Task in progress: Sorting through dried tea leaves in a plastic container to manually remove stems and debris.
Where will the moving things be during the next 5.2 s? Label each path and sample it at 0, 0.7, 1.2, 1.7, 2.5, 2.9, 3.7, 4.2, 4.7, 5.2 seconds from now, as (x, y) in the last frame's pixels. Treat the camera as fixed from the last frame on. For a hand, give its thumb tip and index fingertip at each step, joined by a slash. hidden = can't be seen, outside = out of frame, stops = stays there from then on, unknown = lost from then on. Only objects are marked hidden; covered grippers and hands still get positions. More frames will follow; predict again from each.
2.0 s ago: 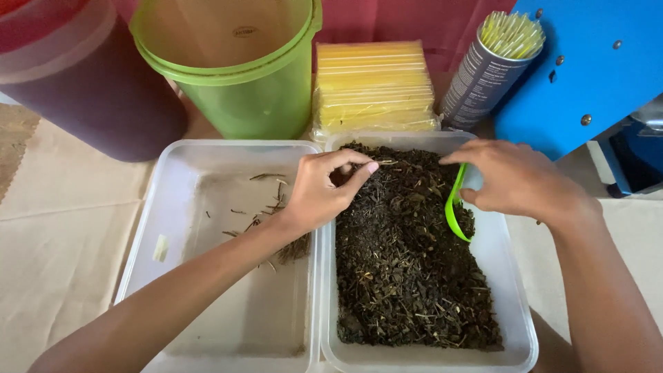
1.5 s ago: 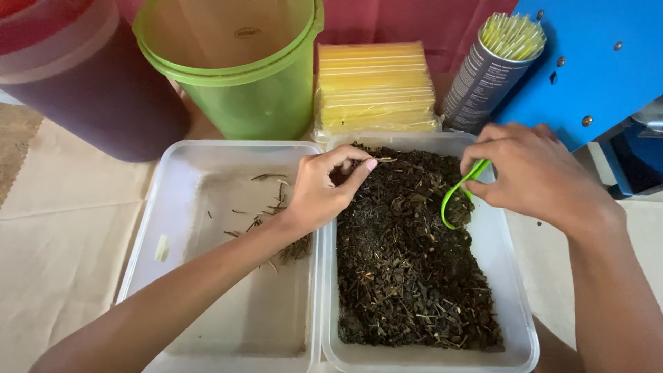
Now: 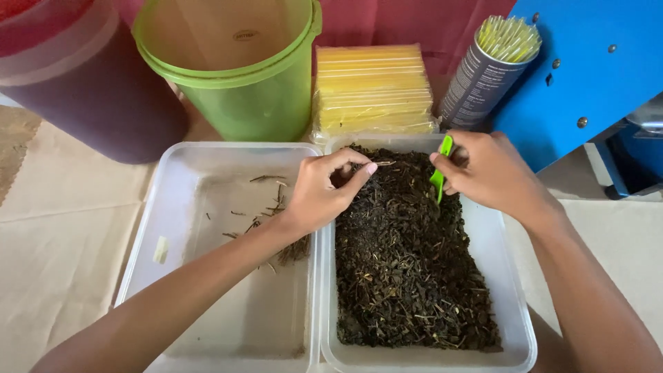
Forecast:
green plastic scoop: (440, 171) (436, 146) (438, 168) (431, 194) (418, 140) (400, 147) (410, 162) (417, 145) (391, 153) (400, 174)
left hand: (371, 168)/(372, 165) (370, 167)/(370, 165) (370, 166)/(373, 166) (367, 166)/(372, 168) (363, 154)/(367, 159) stops
right hand: (430, 162)/(444, 174) (441, 140)/(445, 135) (432, 168)/(447, 174) (415, 178)/(417, 181) (425, 134)/(424, 135) (414, 150)/(402, 147) (411, 150)/(403, 152) (442, 131)/(432, 130) (407, 152)/(395, 150) (404, 164)/(396, 168)

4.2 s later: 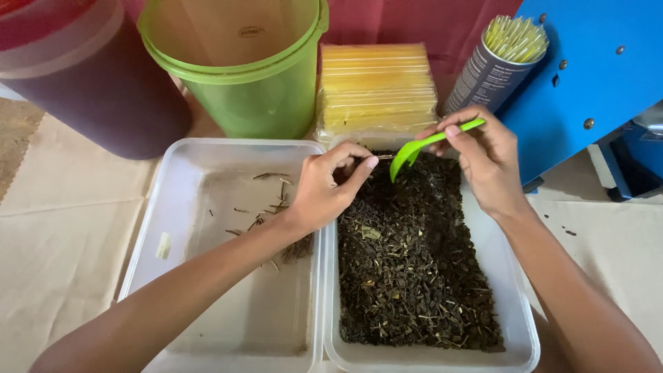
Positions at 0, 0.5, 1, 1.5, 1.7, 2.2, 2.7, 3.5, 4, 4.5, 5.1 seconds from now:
green plastic scoop: (423, 144) (397, 152) (405, 174) (431, 159) (433, 153) (416, 175) (403, 166) (403, 166) (403, 166) (403, 166) (413, 162)
thin brown tea stem: (384, 156) (382, 156) (384, 156) (384, 156) (385, 157) (386, 157) (388, 165) (390, 171) (375, 156) (302, 186) hidden
left hand: (372, 158)/(374, 161) (370, 160)/(375, 162) (371, 157)/(374, 162) (371, 158)/(372, 161) (372, 159)/(376, 163) (372, 159)/(376, 161) (374, 165)/(385, 163) (382, 175)/(386, 166) (367, 160)/(362, 159) (295, 194)/(291, 197) (313, 190)/(307, 180)
right hand: (449, 131)/(439, 130) (412, 151)/(400, 149) (410, 163)/(402, 167) (444, 141)/(439, 130) (436, 138)/(435, 128) (409, 164)/(401, 155) (399, 178)/(389, 163) (399, 172)/(394, 166) (382, 160)/(382, 156) (308, 187)/(307, 187) (331, 166)/(335, 151)

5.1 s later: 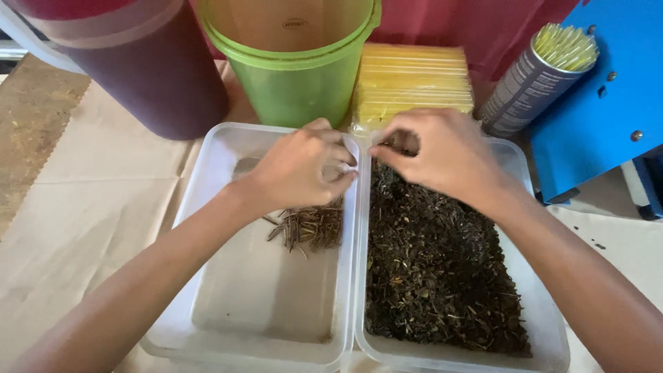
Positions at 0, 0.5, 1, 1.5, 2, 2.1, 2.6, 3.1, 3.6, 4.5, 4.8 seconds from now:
green plastic scoop: (457, 158) (465, 156) (488, 124) (464, 149) (472, 164) (470, 168) (506, 213) (465, 311) (449, 284) (468, 232) (474, 232)
left hand: (355, 176)/(348, 167) (408, 187)/(411, 185) (402, 178)/(394, 183) (421, 160)/(428, 169) (421, 156)/(428, 162) (415, 159)/(426, 165) (410, 169)/(426, 164) (421, 169)/(427, 167) (419, 171)/(428, 169) stops
right hand: (376, 154)/(379, 141) (446, 149)/(460, 155) (488, 128)/(490, 130) (455, 141)/(457, 157) (458, 159)/(455, 170) (463, 172)/(454, 174) (486, 215)/(482, 203) (461, 320)/(431, 321) (454, 291)/(448, 302) (470, 235)/(473, 230) (476, 224)/(475, 202)

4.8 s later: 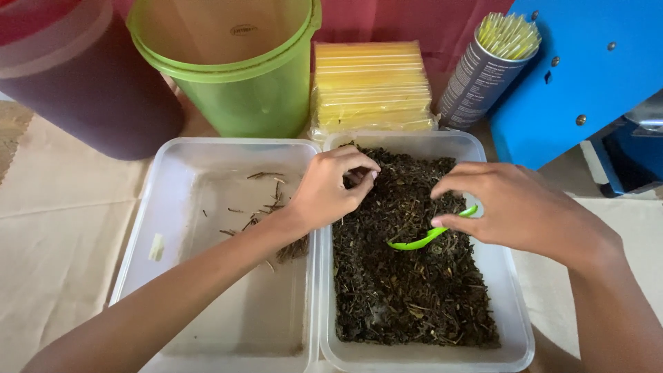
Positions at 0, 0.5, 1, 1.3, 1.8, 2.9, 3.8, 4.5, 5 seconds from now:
green plastic scoop: (433, 233) (430, 243) (436, 232) (444, 208) (471, 156) (431, 167) (456, 156) stops
right hand: (434, 225)/(434, 202) (436, 236)/(446, 224) (443, 229)/(447, 222) (457, 204)/(452, 191) (483, 161)/(479, 131) (451, 165)/(439, 150) (441, 175)/(434, 161) (414, 222)/(400, 219) (403, 224)/(390, 212)

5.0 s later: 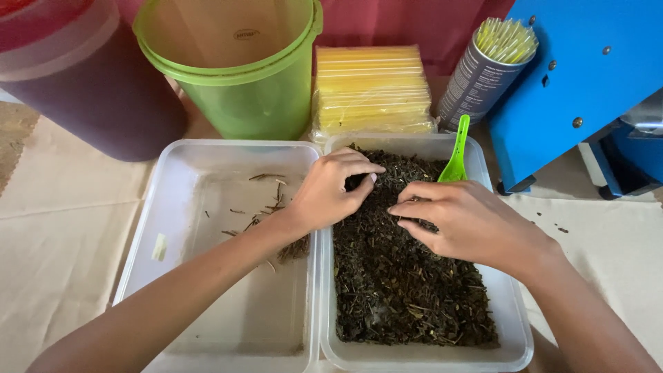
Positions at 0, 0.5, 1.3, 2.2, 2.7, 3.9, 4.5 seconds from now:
left hand: (370, 178)/(386, 171) (380, 180)/(389, 170) (384, 193)/(387, 190) (380, 193)/(381, 190) (380, 192)/(381, 190) (373, 184)/(373, 186) (384, 187)/(389, 177)
right hand: (404, 226)/(391, 214) (411, 205)/(403, 197) (406, 190)/(401, 191) (409, 186)/(401, 182) (401, 199)/(392, 192) (394, 241)/(390, 229) (409, 182)/(403, 183)

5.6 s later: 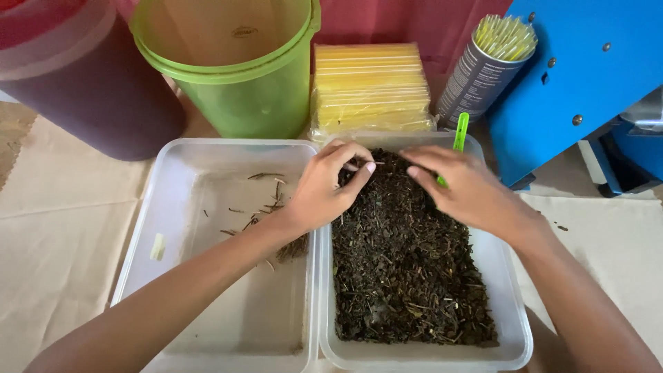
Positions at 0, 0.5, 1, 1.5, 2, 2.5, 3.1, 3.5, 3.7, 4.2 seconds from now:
short pale tea stem: (377, 163) (377, 166) (378, 168) (381, 170) (392, 166) (381, 165) (384, 175) (383, 178) stops
left hand: (371, 168)/(373, 166) (373, 169)/(371, 170) (375, 171)/(375, 174) (372, 168)/(373, 174) (383, 165)/(382, 167) (373, 164)/(379, 169) (374, 173)/(374, 181) (375, 180)/(376, 186) stops
right hand: (410, 174)/(397, 154) (421, 178)/(408, 159) (423, 178)/(418, 170) (384, 202)/(385, 182) (414, 160)/(402, 145) (423, 174)/(409, 169) (427, 168)/(405, 158) (400, 180)/(393, 173) (401, 184)/(398, 177) (403, 189)/(396, 184)

